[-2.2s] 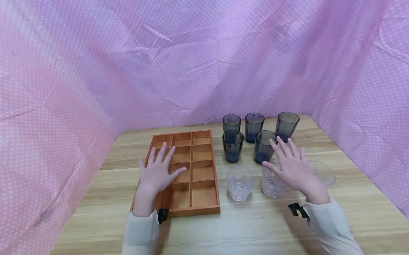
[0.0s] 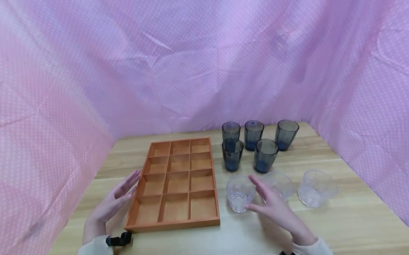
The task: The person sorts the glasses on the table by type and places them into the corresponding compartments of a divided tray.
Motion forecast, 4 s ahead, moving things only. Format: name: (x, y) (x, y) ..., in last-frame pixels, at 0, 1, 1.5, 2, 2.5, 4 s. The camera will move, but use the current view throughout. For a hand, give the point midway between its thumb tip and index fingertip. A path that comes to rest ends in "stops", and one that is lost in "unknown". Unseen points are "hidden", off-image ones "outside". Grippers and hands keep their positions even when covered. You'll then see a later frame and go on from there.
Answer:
clear faceted glass: (240, 194) (240, 194) (240, 195) (239, 194) (230, 183) (168, 170)
left hand: (129, 185) (129, 192) (130, 194) stops
right hand: (245, 192) (242, 192) (240, 194) (239, 191) (228, 181) (165, 164)

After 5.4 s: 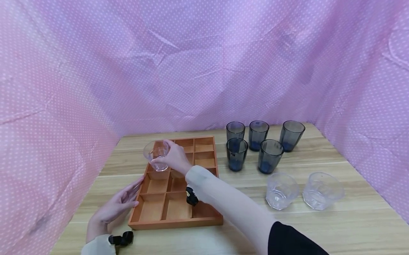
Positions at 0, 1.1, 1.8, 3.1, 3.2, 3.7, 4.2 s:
right hand: (153, 151) (156, 157) (157, 157) (195, 172) (198, 173) (221, 174) (249, 174)

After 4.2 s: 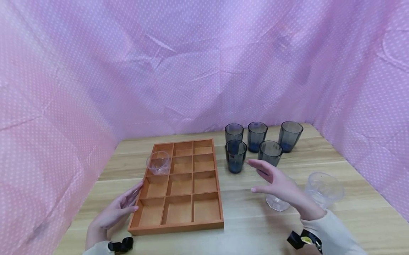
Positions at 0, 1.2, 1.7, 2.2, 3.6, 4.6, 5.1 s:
clear faceted glass: (281, 196) (281, 196) (281, 196) (281, 190) (248, 178) (203, 161) (183, 154)
right hand: (248, 175) (283, 187) (289, 187) (288, 189) (253, 176) (205, 157) (182, 149)

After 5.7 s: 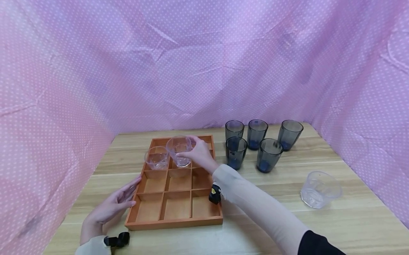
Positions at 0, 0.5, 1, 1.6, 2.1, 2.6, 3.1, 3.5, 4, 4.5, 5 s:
right hand: (178, 146) (178, 147) (179, 152) (180, 154) (186, 160) (199, 171) (217, 185) (243, 188) (283, 197) (324, 196) (337, 193)

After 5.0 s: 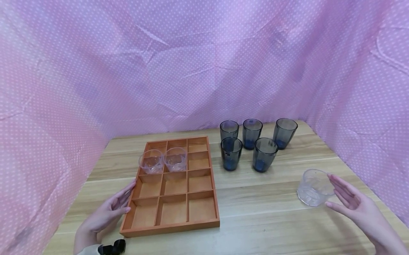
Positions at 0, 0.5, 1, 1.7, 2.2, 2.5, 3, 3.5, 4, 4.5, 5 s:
clear faceted glass: (316, 188) (316, 188) (316, 188) (307, 187) (276, 188) (259, 186) (235, 181) (216, 166) (204, 156) (199, 148) (199, 152)
right hand: (333, 190) (337, 188) (331, 186) (315, 186) (281, 186) (263, 184) (237, 178) (218, 162) (204, 152) (199, 146) (198, 149)

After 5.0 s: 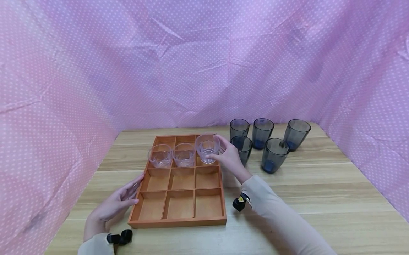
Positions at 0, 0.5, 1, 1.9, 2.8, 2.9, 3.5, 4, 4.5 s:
right hand: (208, 146) (207, 150) (207, 151) (208, 152) (215, 159) (215, 161) (220, 165) (232, 166) (245, 160)

